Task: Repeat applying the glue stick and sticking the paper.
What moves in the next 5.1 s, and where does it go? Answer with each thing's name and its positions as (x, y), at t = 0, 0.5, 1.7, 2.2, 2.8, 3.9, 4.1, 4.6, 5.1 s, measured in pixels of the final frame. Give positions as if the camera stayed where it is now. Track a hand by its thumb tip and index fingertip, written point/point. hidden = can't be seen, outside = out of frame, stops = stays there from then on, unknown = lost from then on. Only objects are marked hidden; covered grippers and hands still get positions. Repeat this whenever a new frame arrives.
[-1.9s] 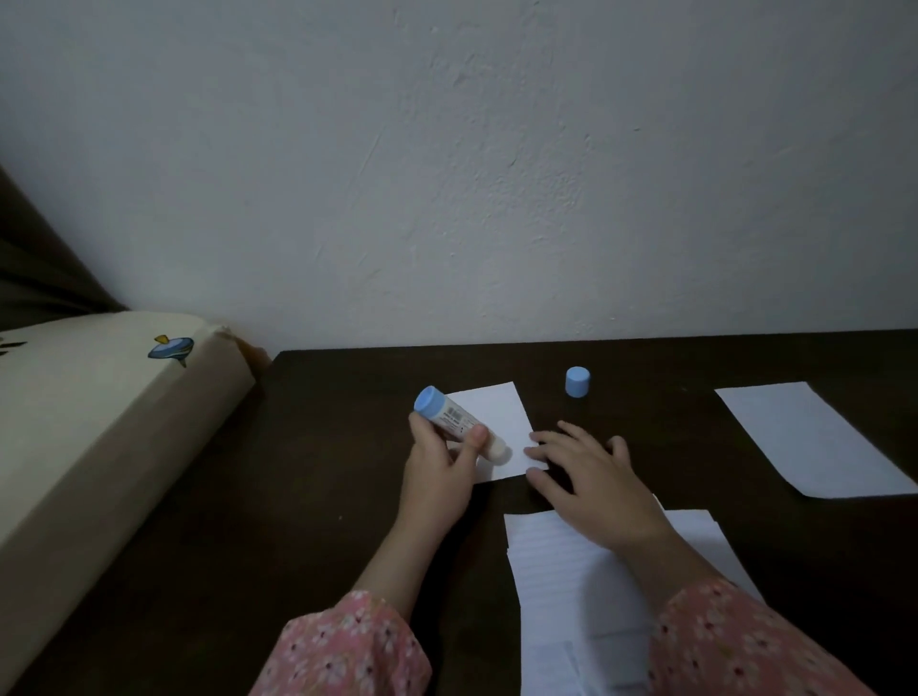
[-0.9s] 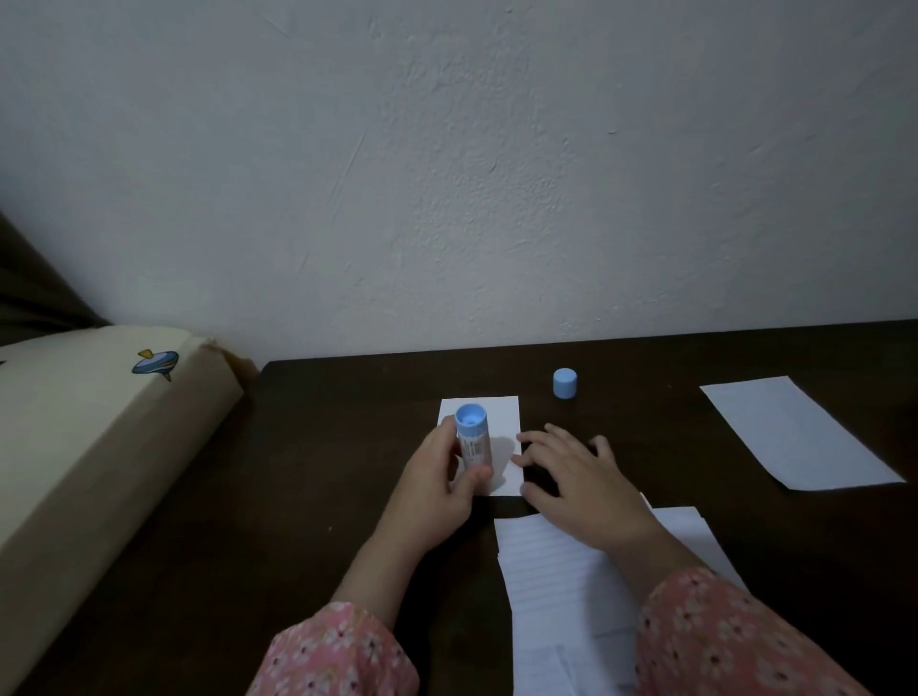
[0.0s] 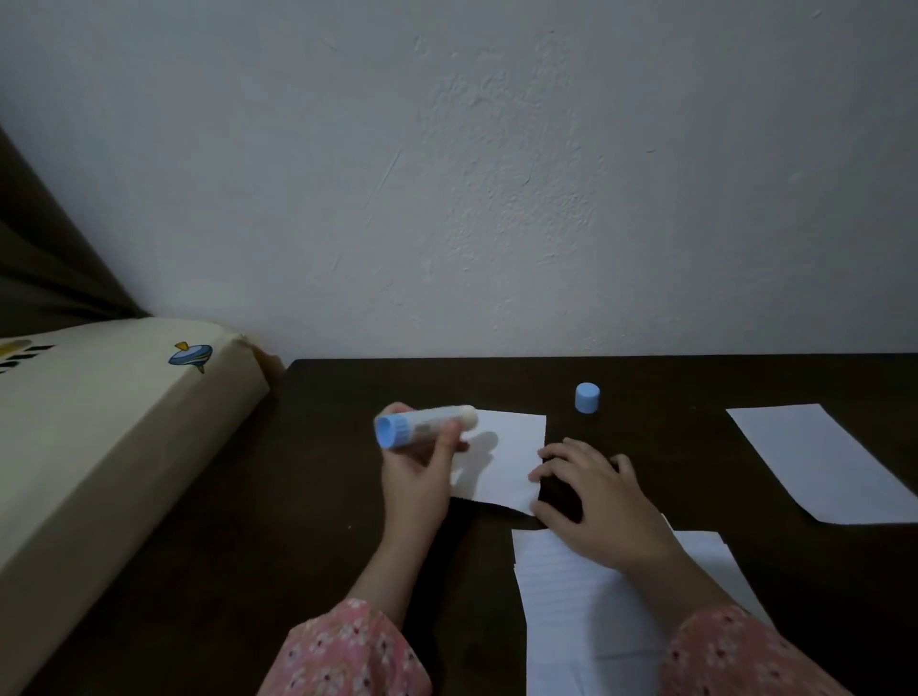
blue and white glue stick: (426, 425) (449, 439) (535, 417) (494, 399) (404, 423) (405, 433) stops
small white paper sheet: (499, 459) (497, 492) (491, 503) (483, 498) (495, 484) (510, 461) (543, 464) stops
stack of lined papers: (624, 621) (624, 621) (624, 621) (624, 621) (624, 621) (624, 621) (623, 640) stops
left hand: (460, 429)/(426, 406) (480, 448)/(455, 432) (551, 439)/(546, 399) (509, 418)/(500, 380) (401, 422)/(395, 416) (467, 463)/(455, 448) (481, 482)/(464, 460) (502, 479)/(485, 460) (525, 484)/(511, 463)
right hand: (530, 499)/(525, 472) (539, 474)/(546, 433) (535, 476)/(556, 459) (533, 476)/(556, 459) (538, 474)/(555, 449) (534, 499)/(562, 514) (538, 542)/(556, 533) (548, 555)/(554, 538) (706, 464)/(701, 440)

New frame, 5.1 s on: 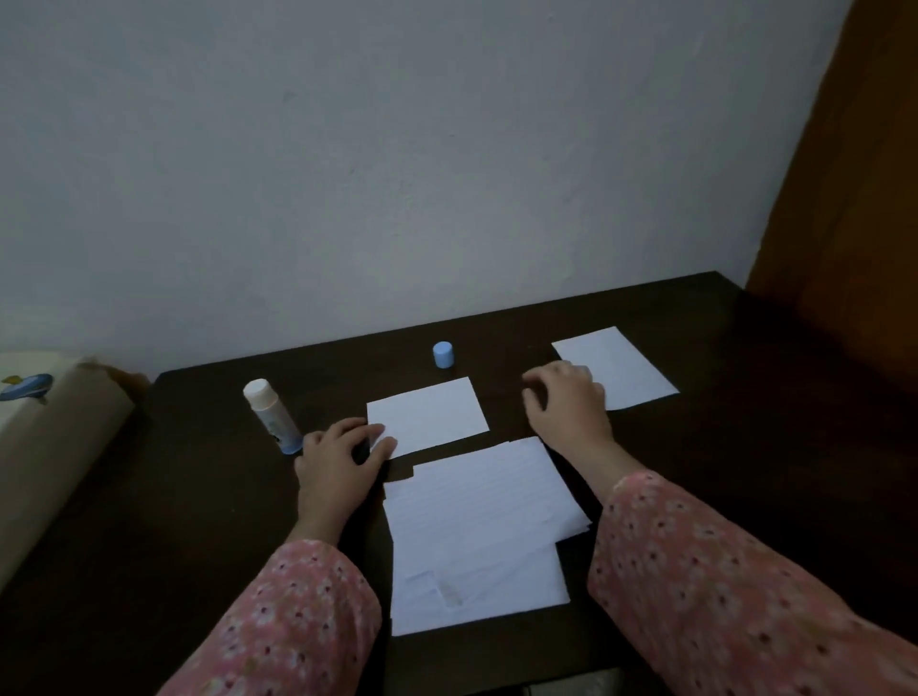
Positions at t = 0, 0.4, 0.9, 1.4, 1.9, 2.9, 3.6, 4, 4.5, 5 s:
small white paper sheet: (615, 367) (572, 377) (561, 384) (439, 383) (408, 405) (425, 418) stops
left hand: (390, 436)/(380, 422) (394, 439)/(383, 423) (394, 439)/(382, 422) (370, 420)/(375, 420) (359, 429)/(355, 411) (384, 422)/(384, 410) (419, 402)/(419, 376) (418, 412)/(420, 386) (408, 417)/(380, 391) (429, 430)/(412, 397)
right hand: (525, 387)/(523, 370) (562, 402)/(568, 377) (546, 402)/(558, 378) (472, 382)/(459, 366) (441, 417)/(442, 347) (460, 405)/(459, 391) (422, 410)/(413, 380) (427, 416)/(420, 386) (432, 417)/(452, 376) (435, 433)/(430, 397)

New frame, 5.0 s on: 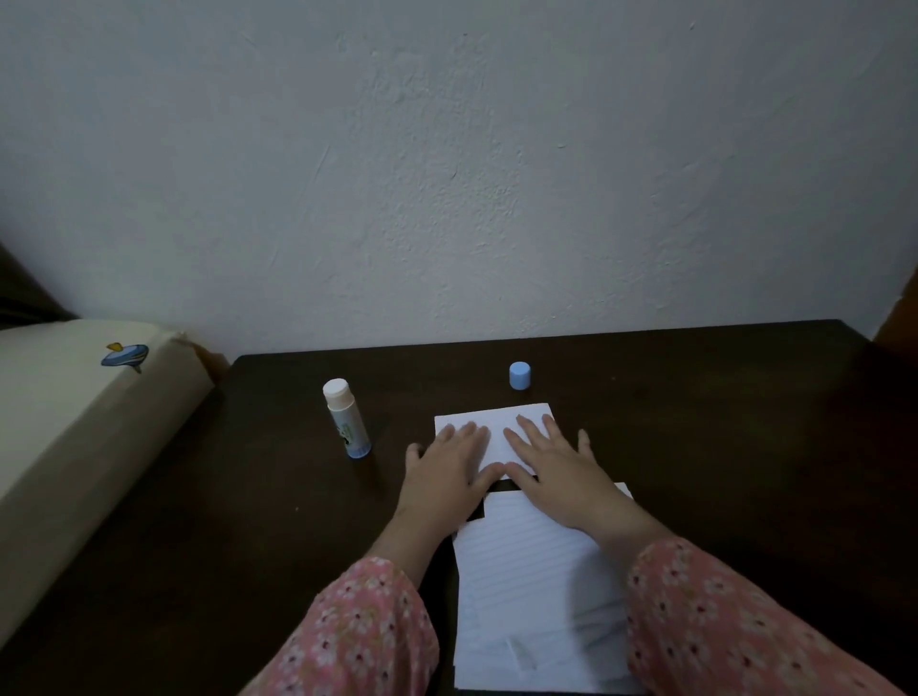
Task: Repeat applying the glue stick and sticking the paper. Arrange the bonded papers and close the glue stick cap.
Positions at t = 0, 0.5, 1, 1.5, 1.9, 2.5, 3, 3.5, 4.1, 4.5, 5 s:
blue and white glue stick: (347, 419) (347, 419) (347, 418) (409, 408) (409, 404) (411, 411) stops
small white paper sheet: (496, 443) (496, 443) (495, 448) (496, 451) (542, 422) (564, 551) hidden hidden hidden hidden hidden
stack of lined papers: (546, 587) (546, 587) (546, 587) (546, 587) (546, 587) (554, 594) (533, 550) (521, 526) (515, 527) (504, 511) (519, 486)
left hand: (502, 457)/(486, 418) (461, 458)/(457, 427) (375, 429)/(327, 411) (426, 425)/(400, 403) (425, 424)/(382, 399) (558, 543)/(531, 469) (535, 545)/(470, 516) (517, 505)/(479, 473) (502, 484)/(463, 451) (486, 483)/(456, 464) (503, 477)/(472, 451)
right hand: (507, 461)/(503, 420) (536, 458)/(531, 420) (513, 450)/(535, 393) (518, 446)/(530, 390) (571, 413)/(587, 369) (588, 646)/(581, 498) (597, 544)/(629, 488) (576, 504)/(596, 478) (558, 558)/(558, 469) (554, 556)/(568, 468) (579, 498)/(602, 424)

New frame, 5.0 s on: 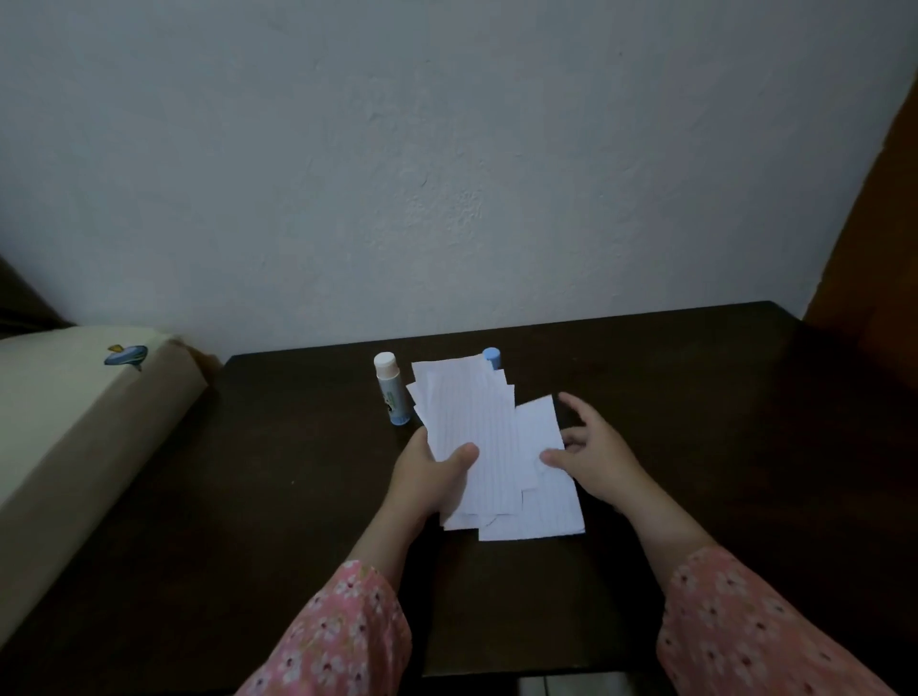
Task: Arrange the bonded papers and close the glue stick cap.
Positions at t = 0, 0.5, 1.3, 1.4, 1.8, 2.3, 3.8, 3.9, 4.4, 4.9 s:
blue and white glue stick: (393, 389) (393, 389) (393, 389) (393, 389) (391, 388) (419, 382) (500, 423) stops
stack of lined papers: (489, 449) (489, 406) (484, 417) (489, 418) (517, 421) (533, 412) (542, 405) stops
left hand: (474, 440)/(448, 422) (492, 424)/(460, 391) (469, 423)/(454, 406) (450, 416)/(439, 405) (407, 402)/(357, 382) (434, 390)/(409, 377) (470, 422)/(492, 462) (465, 417)/(491, 459) (466, 418)/(483, 458) (463, 420)/(482, 451)
right hand: (539, 455)/(559, 393) (528, 401)/(535, 376) (516, 418)/(524, 397) (523, 417)/(529, 396) (549, 415)/(554, 398) (565, 405)/(577, 402) (507, 421)/(498, 406) (505, 420)/(498, 407) (511, 419)/(505, 408) (510, 420)/(506, 408)

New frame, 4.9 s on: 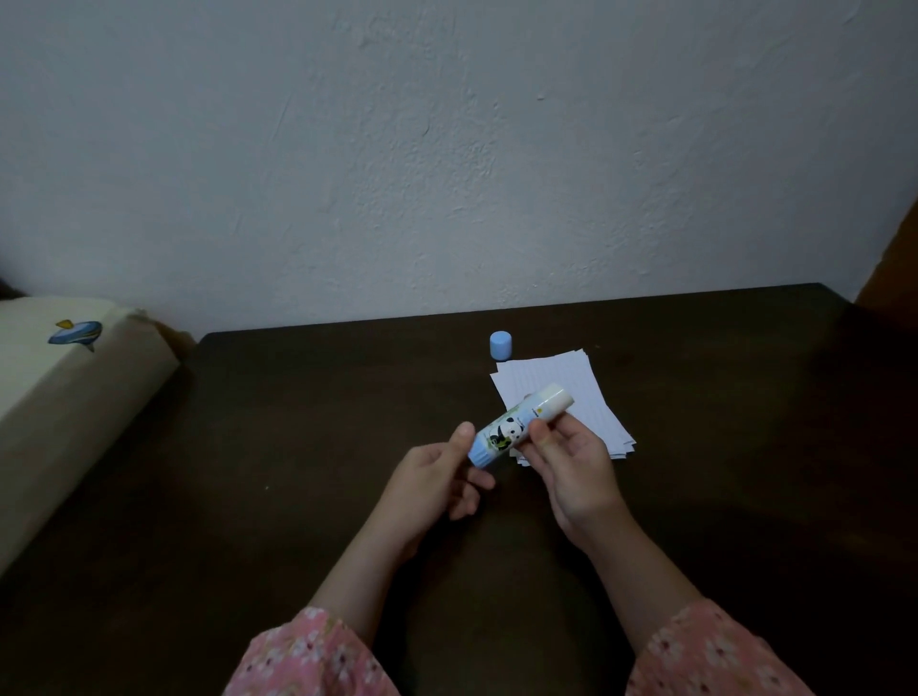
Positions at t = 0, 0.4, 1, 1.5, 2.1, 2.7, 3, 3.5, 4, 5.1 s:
left hand: (470, 421)/(492, 457) (485, 434)/(494, 453) (484, 433)/(489, 461) (487, 437)/(490, 450) (491, 445)/(491, 448) (495, 441)/(490, 447) (476, 418)/(487, 463) (482, 421)/(480, 479) (491, 443)/(492, 449) (482, 424)/(497, 430)

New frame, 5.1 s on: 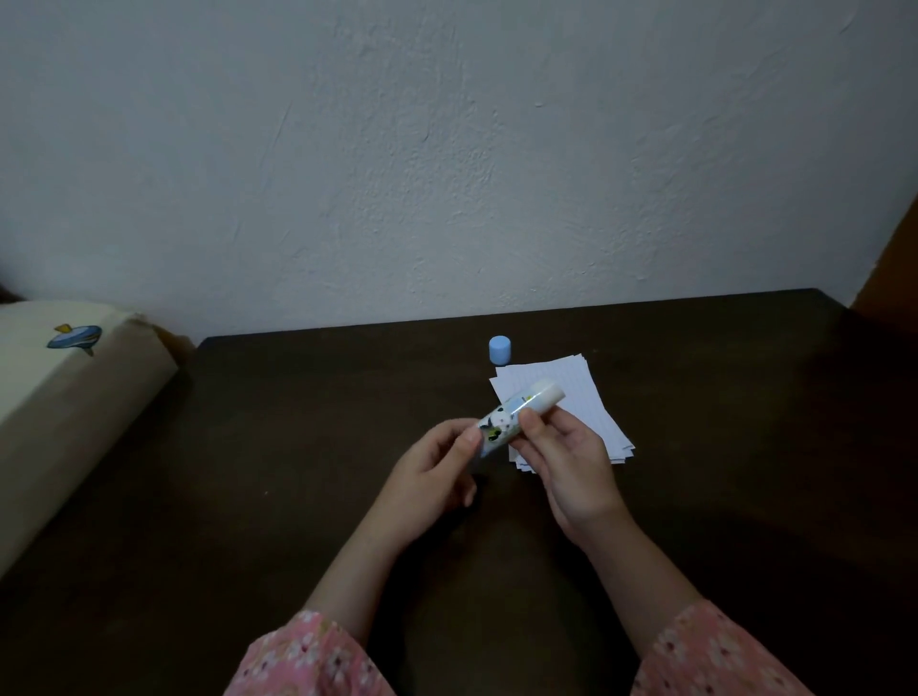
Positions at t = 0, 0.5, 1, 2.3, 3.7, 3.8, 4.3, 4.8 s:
blue and white glue stick: (515, 418) (421, 400) (411, 398) (462, 423) (443, 427) (442, 427) (443, 439) (442, 432)
blue glue stick cap: (499, 350) (497, 349) (493, 353) (499, 396) (483, 405) stops
left hand: (481, 429)/(496, 435) (417, 398)/(435, 418) (407, 394)/(426, 413) (455, 422)/(462, 438) (440, 430)/(452, 429) (438, 430)/(453, 428) (444, 449)/(449, 435) (434, 426)/(445, 454)
right hand: (519, 413)/(512, 398) (503, 353)/(504, 334) (487, 353)/(489, 336) (507, 394)/(507, 373) (494, 401)/(481, 376) (496, 400)/(481, 381) (482, 403)/(477, 402) (491, 398)/(468, 389)

